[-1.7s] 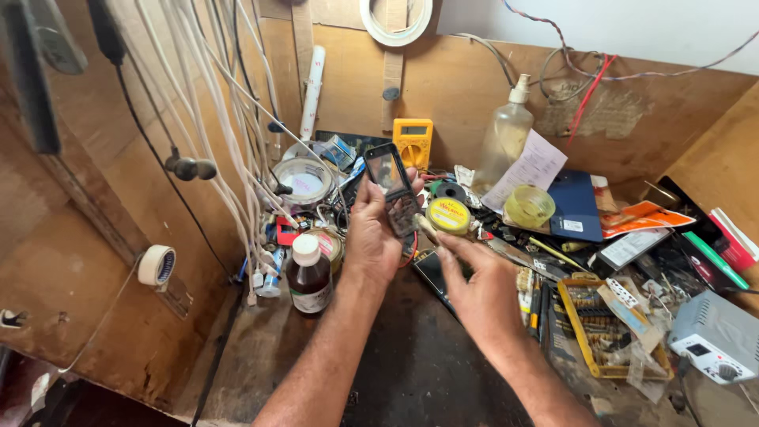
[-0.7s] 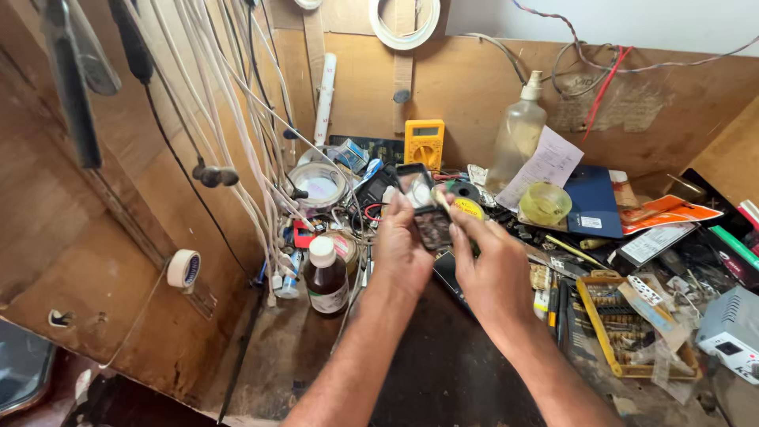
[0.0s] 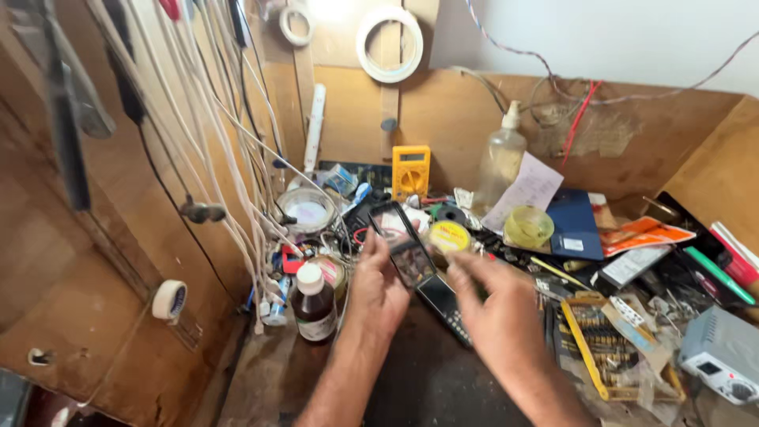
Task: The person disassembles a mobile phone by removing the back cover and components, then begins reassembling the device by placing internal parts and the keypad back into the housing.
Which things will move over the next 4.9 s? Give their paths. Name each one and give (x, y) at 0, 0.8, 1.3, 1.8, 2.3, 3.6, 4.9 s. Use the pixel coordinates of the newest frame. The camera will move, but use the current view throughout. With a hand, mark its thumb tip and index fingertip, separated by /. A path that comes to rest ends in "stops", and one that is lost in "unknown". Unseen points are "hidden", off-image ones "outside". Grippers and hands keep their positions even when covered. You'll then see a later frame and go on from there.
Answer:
green and white toothbrush: (467, 275) (419, 267) (422, 274) (423, 297) hidden (441, 287) (427, 288)
left hand: (377, 234)/(387, 217) (399, 247)/(405, 231) (398, 254)/(403, 234) (385, 252)/(399, 236) (398, 255)/(401, 237) (383, 237)/(393, 219) (383, 238)/(406, 223)
right hand: (454, 271)/(456, 256) (411, 259)/(410, 243) (414, 273)/(416, 258) (417, 295)/(416, 278) (427, 253)/(428, 239) (437, 286)/(438, 274) (424, 295)/(422, 277)

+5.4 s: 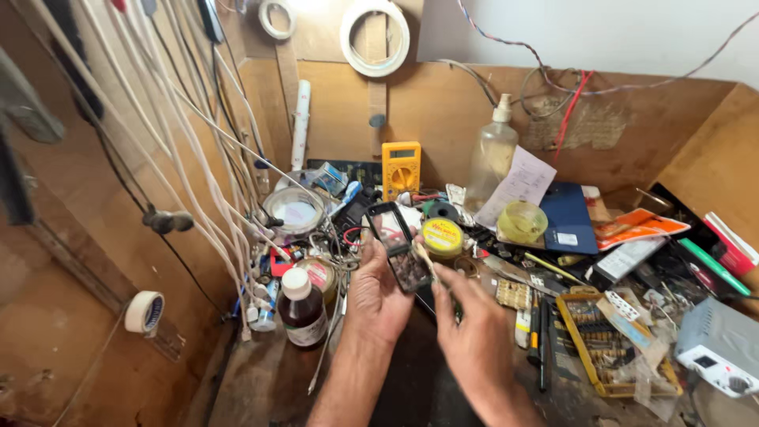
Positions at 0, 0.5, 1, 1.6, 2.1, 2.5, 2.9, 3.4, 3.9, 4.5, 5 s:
black phone front housing: (398, 247) (393, 248) (395, 253) (391, 251) (391, 260) (406, 266) (412, 265) (400, 264) (403, 264) (397, 261) (407, 260)
green and white toothbrush: (440, 285) (434, 280) (433, 283) (408, 296) (423, 301) (431, 267) (437, 268) (431, 286) (429, 271) (432, 282) (496, 254)
left hand: (374, 239)/(380, 217) (370, 243)/(375, 223) (373, 250)/(379, 229) (371, 252)/(380, 233) (374, 256)/(378, 236) (393, 262)/(393, 239) (397, 262)/(392, 241) (381, 263)/(390, 240) (388, 261)/(387, 238) (383, 258)/(380, 236) (383, 254)/(391, 233)
right hand: (437, 290)/(439, 270) (428, 282)/(428, 264) (426, 280)/(426, 264) (404, 301)/(403, 280) (413, 301)/(414, 281) (426, 269)/(427, 251) (433, 265)/(435, 253) (422, 289)/(422, 270) (422, 268)/(424, 252) (424, 277)/(424, 263) (481, 249)/(489, 242)

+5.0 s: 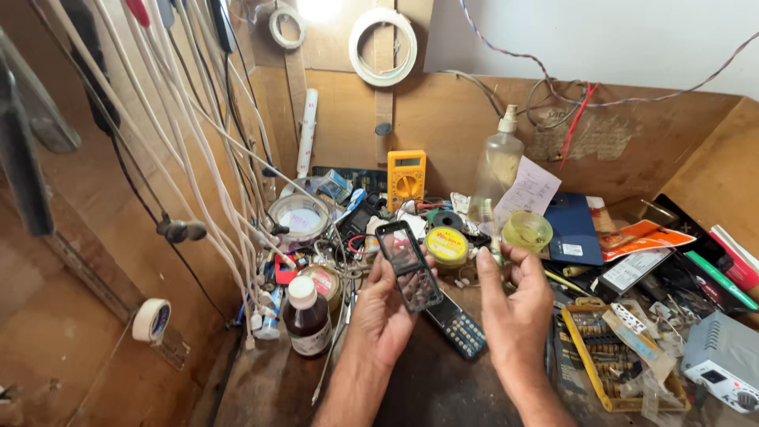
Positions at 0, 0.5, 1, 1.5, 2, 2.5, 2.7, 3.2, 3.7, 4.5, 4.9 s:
black phone front housing: (409, 266) (408, 265) (410, 272) (400, 265) (406, 275) (401, 275) (407, 268) (408, 283) (397, 269) (403, 254) (399, 257)
green and white toothbrush: (499, 261) (429, 283) (439, 277) (412, 295) (478, 284) (420, 283) (400, 286) (449, 318) (442, 303) (467, 301) (454, 307)
left hand: (386, 259)/(394, 238) (396, 266)/(398, 245) (397, 267)/(400, 247) (387, 273)/(397, 254) (384, 272)/(389, 245) (399, 282)/(396, 257) (406, 285)/(400, 256) (386, 277)/(391, 252) (380, 267)/(383, 246) (373, 244)/(394, 246) (373, 248)/(399, 246)
right hand: (485, 256)/(493, 248) (423, 293)/(427, 264) (428, 275)/(434, 248) (406, 303)/(406, 274) (466, 271)/(461, 257) (416, 276)/(416, 257) (396, 283)/(395, 261) (438, 320)/(430, 299) (434, 305)/(434, 282) (466, 308)/(472, 281) (453, 316)/(458, 284)

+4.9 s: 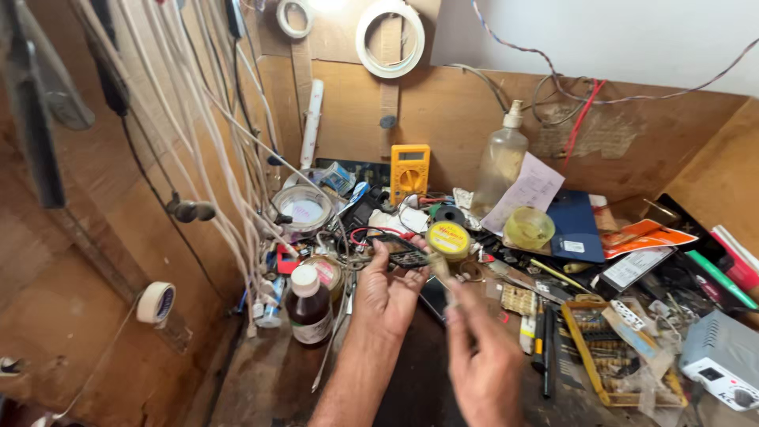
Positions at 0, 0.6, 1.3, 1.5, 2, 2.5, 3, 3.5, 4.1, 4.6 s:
black phone front housing: (398, 250) (414, 254) (402, 247) (404, 251) (412, 269) (415, 269) (407, 282) (413, 283) (408, 282) (404, 282)
green and white toothbrush: (454, 299) (452, 286) (484, 305) (543, 299) (557, 312) (558, 318) (559, 324) stops
yellowish rubber phone keypad: (518, 300) (518, 300) (518, 300) (518, 300) (518, 300) (515, 293) (513, 280) (450, 287) (445, 282) (441, 281)
left hand: (373, 240)/(399, 239) (394, 247)/(403, 228) (387, 239)/(388, 218) (390, 243)/(393, 223) (387, 260)/(405, 239) (392, 260)/(411, 238) (426, 271)/(430, 261) (447, 292)/(438, 273) (441, 287)/(433, 268) (438, 286)/(429, 267)
right hand: (452, 309)/(458, 277) (448, 290)/(445, 270) (474, 304)/(479, 289) (535, 301)/(545, 295) (537, 303)/(551, 292) (506, 303)/(537, 299) (525, 288)/(539, 288) (471, 286)/(470, 280) (466, 273)/(458, 273) (461, 283)/(456, 287)

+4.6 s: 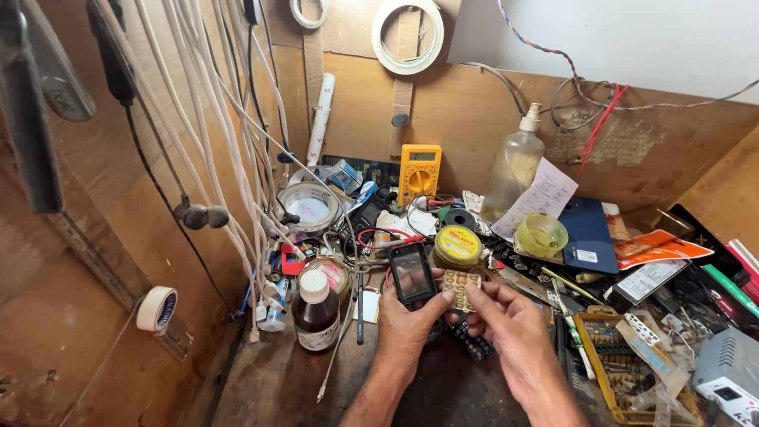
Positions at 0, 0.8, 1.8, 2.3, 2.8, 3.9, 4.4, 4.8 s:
yellowish rubber phone keypad: (460, 292) (428, 315) (428, 314) (424, 312) (423, 313) stops
left hand: (450, 294)/(440, 274) (380, 267)/(408, 254) (380, 270)/(409, 255) (378, 271)/(405, 255) (378, 270)/(406, 255) (370, 265)/(401, 251) stops
right hand: (474, 292)/(467, 295) (444, 318)/(445, 316) (422, 316)/(448, 302) (417, 335)/(439, 300) (406, 335)/(431, 297) (417, 341)/(436, 298) (410, 353)/(432, 303) (414, 345)/(434, 301)

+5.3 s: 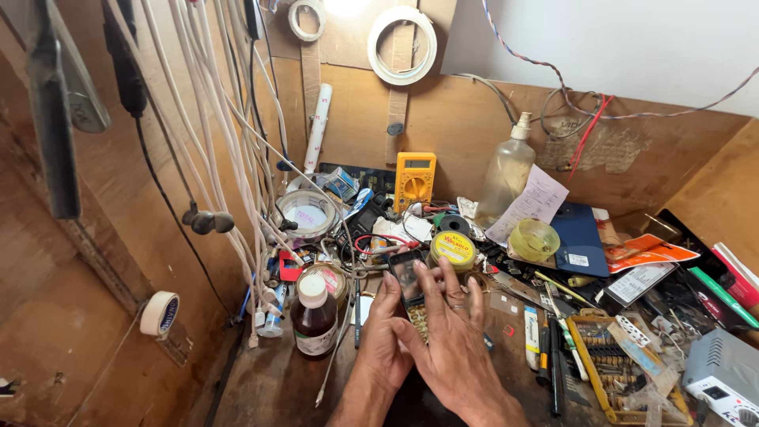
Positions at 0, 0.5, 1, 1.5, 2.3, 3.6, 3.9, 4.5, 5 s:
right hand: (398, 321)/(422, 266) (398, 337)/(409, 283) (393, 318)/(420, 268) (404, 306)/(424, 268) (401, 307)/(420, 270) (393, 323)/(416, 263) (398, 307)/(434, 250) (415, 311)/(448, 254) (412, 345)/(436, 280)

